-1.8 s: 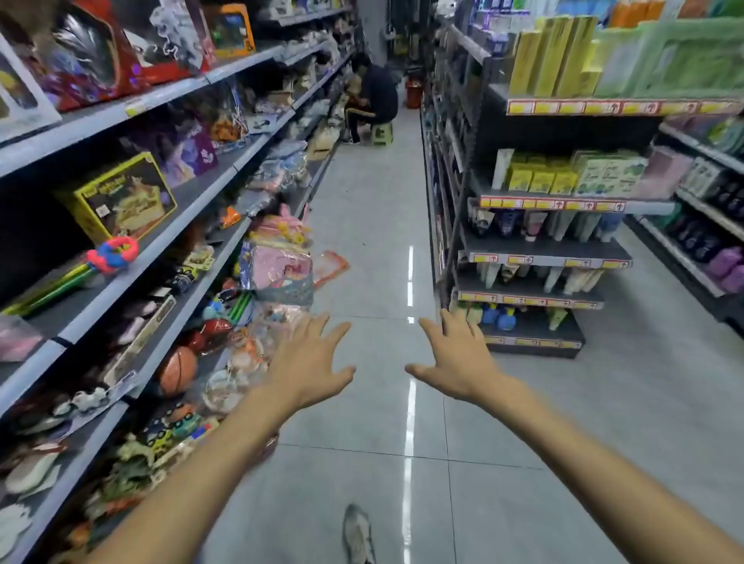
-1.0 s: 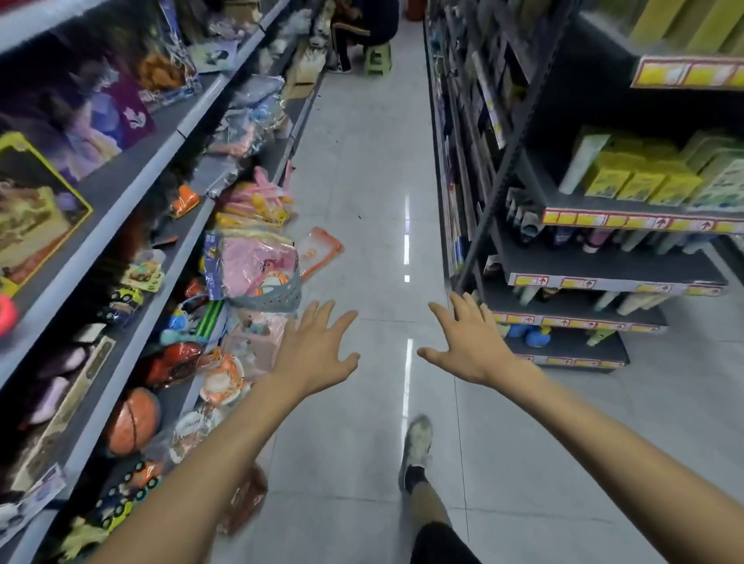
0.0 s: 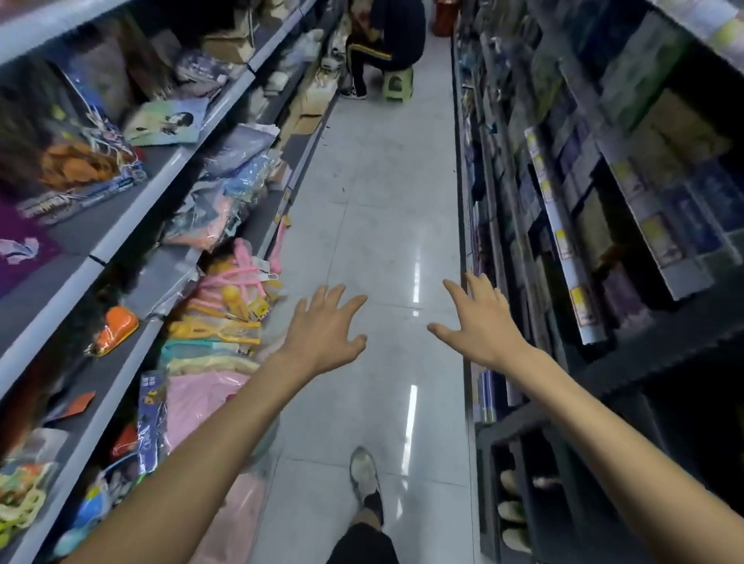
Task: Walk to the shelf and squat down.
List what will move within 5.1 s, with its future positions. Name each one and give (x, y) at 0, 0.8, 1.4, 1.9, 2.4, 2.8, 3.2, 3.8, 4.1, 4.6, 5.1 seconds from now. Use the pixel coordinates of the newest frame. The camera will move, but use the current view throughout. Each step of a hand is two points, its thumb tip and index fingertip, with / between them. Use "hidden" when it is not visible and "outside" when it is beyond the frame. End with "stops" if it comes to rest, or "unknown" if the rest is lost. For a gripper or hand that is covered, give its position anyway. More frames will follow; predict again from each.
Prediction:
left hand: (364, 335)/(361, 292) (385, 126)/(379, 111) (387, 55)/(384, 46) (394, 17)/(392, 7) outside outside outside outside outside outside outside
right hand: (431, 321)/(450, 277) (419, 121)/(432, 101) (412, 58)/(419, 44) (411, 16)/(419, 4) outside outside outside outside outside outside outside

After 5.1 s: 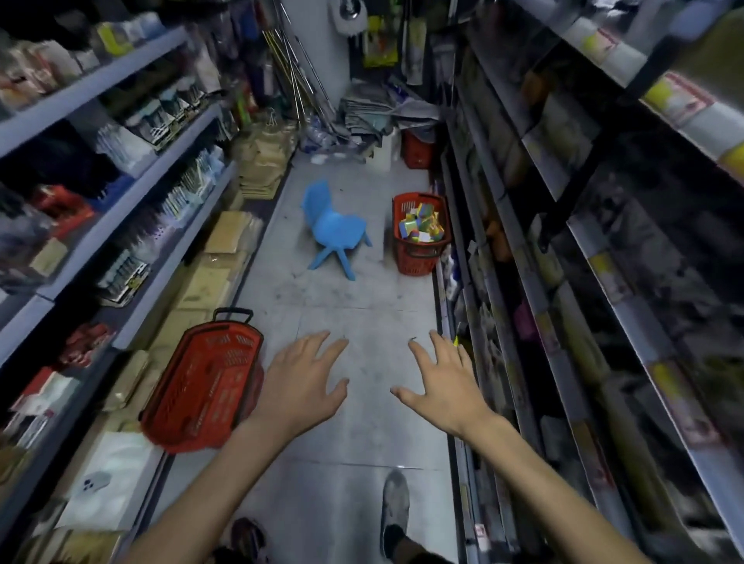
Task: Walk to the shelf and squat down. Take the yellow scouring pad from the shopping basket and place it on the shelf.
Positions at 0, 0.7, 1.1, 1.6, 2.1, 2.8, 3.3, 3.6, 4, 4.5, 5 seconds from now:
left hand: (346, 381)/(341, 343) (338, 195)/(336, 179) (336, 153)/(338, 153) (377, 124)/(379, 128) (403, 115)/(412, 120) (411, 126)/(423, 133) (405, 174)/(417, 177) (411, 205)/(428, 201) (415, 214)/(429, 212) (405, 203)/(416, 199) (411, 206)/(421, 198)
right hand: (393, 385)/(412, 337) (371, 198)/(379, 181) (372, 159)/(384, 154) (406, 129)/(417, 138) (420, 131)/(437, 141) (412, 140)/(427, 150) (409, 176)/(419, 185) (416, 205)/(427, 208) (419, 224)/(430, 220) (408, 217)/(420, 215) (421, 210)/(425, 216)

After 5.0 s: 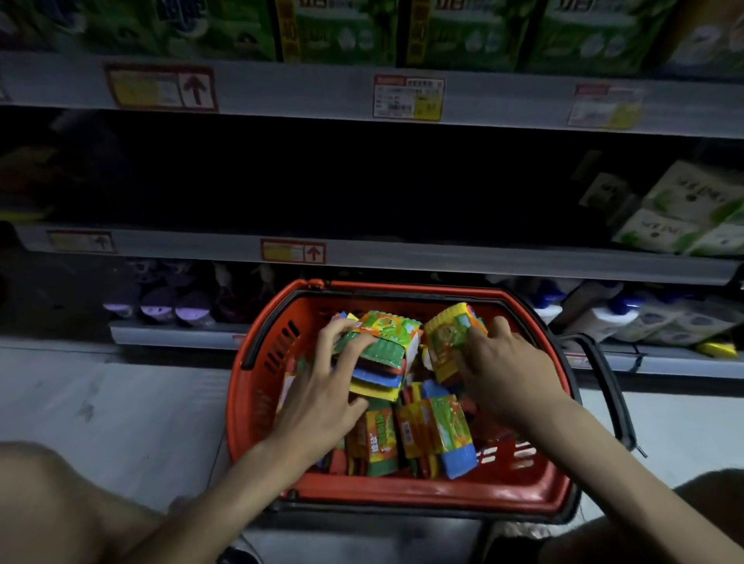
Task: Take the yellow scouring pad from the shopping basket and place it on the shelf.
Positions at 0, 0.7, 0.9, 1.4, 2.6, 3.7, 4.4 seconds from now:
yellow scouring pad pack: (381, 352) (373, 321) (347, 326) (313, 302) (334, 292) (120, 267) (44, 175)
yellow scouring pad pack: (453, 338) (434, 339) (438, 322) (436, 322) (403, 389) (238, 339) (134, 293)
left hand: (362, 396)/(371, 338) (367, 319)/(350, 318) (338, 326)/(322, 323) (299, 311)/(294, 310) (337, 305)/(333, 301) (101, 273)/(90, 288) (15, 193)/(7, 193)
right hand: (448, 350)/(467, 340) (425, 338)/(463, 316) (426, 354)/(471, 308) (448, 324)/(453, 324) (383, 391)/(406, 333) (165, 344)/(164, 261) (47, 271)/(68, 198)

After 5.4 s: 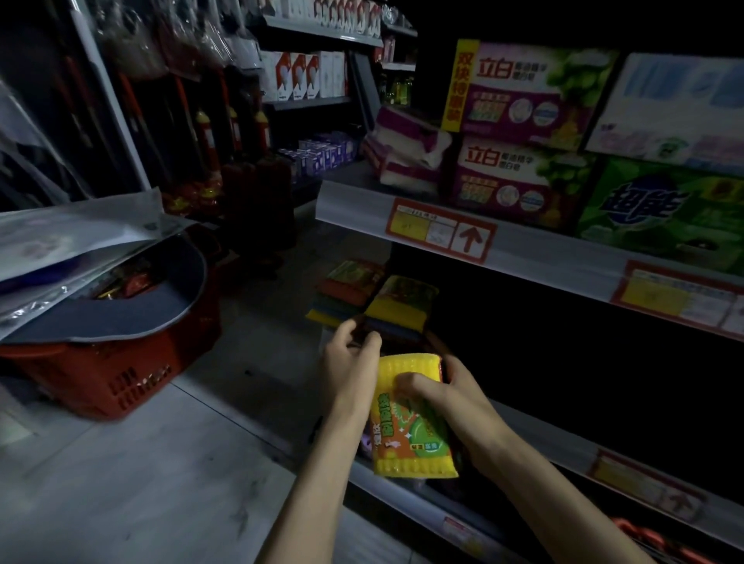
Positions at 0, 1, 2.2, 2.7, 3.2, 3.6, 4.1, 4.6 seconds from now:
yellow scouring pad pack: (410, 415) (422, 427) (506, 454) (506, 395) (491, 381) (482, 365) (483, 328) (468, 331)
left hand: (372, 329)/(353, 314) (377, 351)/(375, 328) (471, 431)/(460, 412) (502, 457)/(470, 420) (469, 416)/(455, 401) (452, 388)/(438, 376) (457, 346)/(441, 338) (432, 352)/(420, 330)
right hand: (395, 383)/(410, 360) (412, 392)/(433, 341) (554, 445)/(531, 399) (558, 429)/(570, 391) (544, 390)/(552, 392) (509, 425)/(497, 396) (479, 399)/(482, 367) (479, 382)/(494, 350)

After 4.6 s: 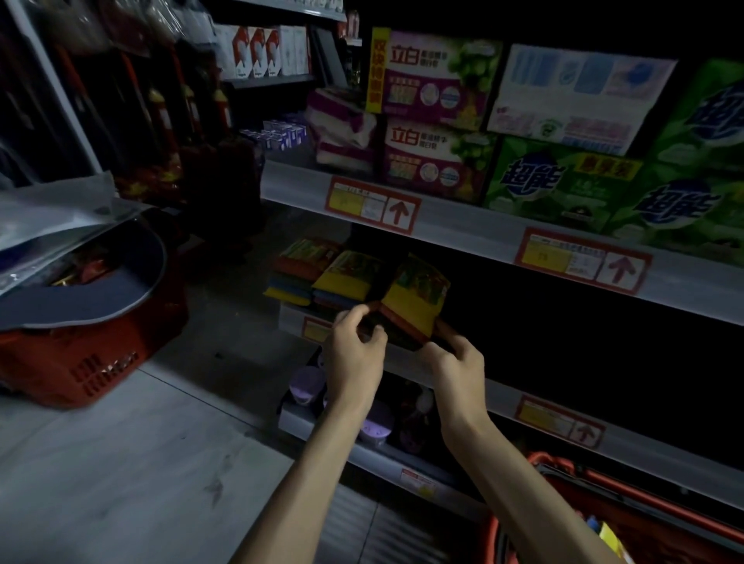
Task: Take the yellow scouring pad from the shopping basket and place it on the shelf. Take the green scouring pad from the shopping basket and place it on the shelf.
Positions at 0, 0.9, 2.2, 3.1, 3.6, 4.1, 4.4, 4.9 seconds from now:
green scouring pad pack: (603, 560) (603, 560) (603, 560) (603, 560) (603, 560) (617, 561) outside outside
left hand: (377, 318)/(368, 299) (379, 320)/(353, 298) (386, 349)/(380, 324) outside outside/(661, 550) outside/(628, 518) outside/(641, 557) outside
right hand: (413, 340)/(432, 313) (414, 343)/(421, 340) (421, 355)/(438, 319) outside outside outside outside outside

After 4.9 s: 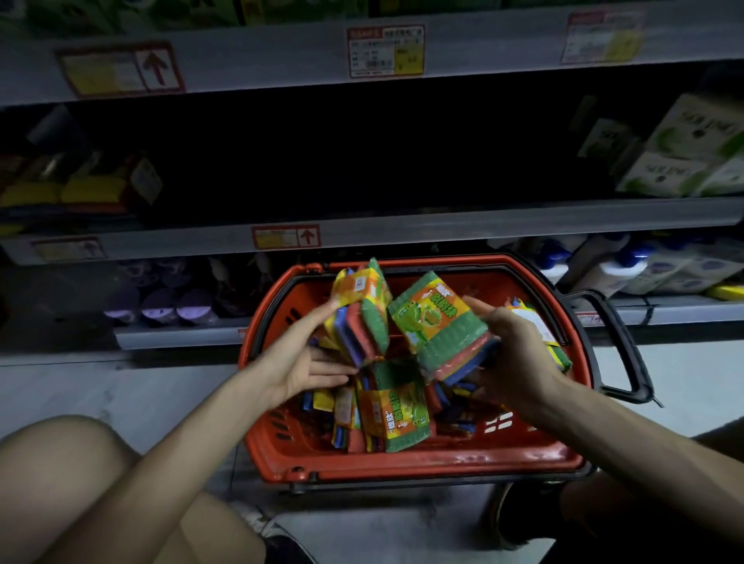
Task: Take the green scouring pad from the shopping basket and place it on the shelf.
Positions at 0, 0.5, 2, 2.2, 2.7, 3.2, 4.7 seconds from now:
green scouring pad pack: (358, 312) (367, 312) (354, 253) (348, 268) (286, 216) (196, 206) (141, 183)
green scouring pad pack: (442, 328) (429, 351) (411, 346) (416, 354) (352, 380) (231, 331) (155, 272)
left hand: (340, 305)/(349, 324) (394, 339)/(368, 311) (353, 244)/(323, 223) (357, 297)/(296, 218) (275, 242)/(241, 237) (190, 233)/(176, 230) (131, 212)/(116, 201)
right hand: (476, 323)/(451, 304) (405, 332)/(448, 283) (377, 319)/(378, 240) (373, 322)/(369, 258) (331, 339)/(330, 253) (228, 296)/(228, 223) (157, 235)/(169, 194)

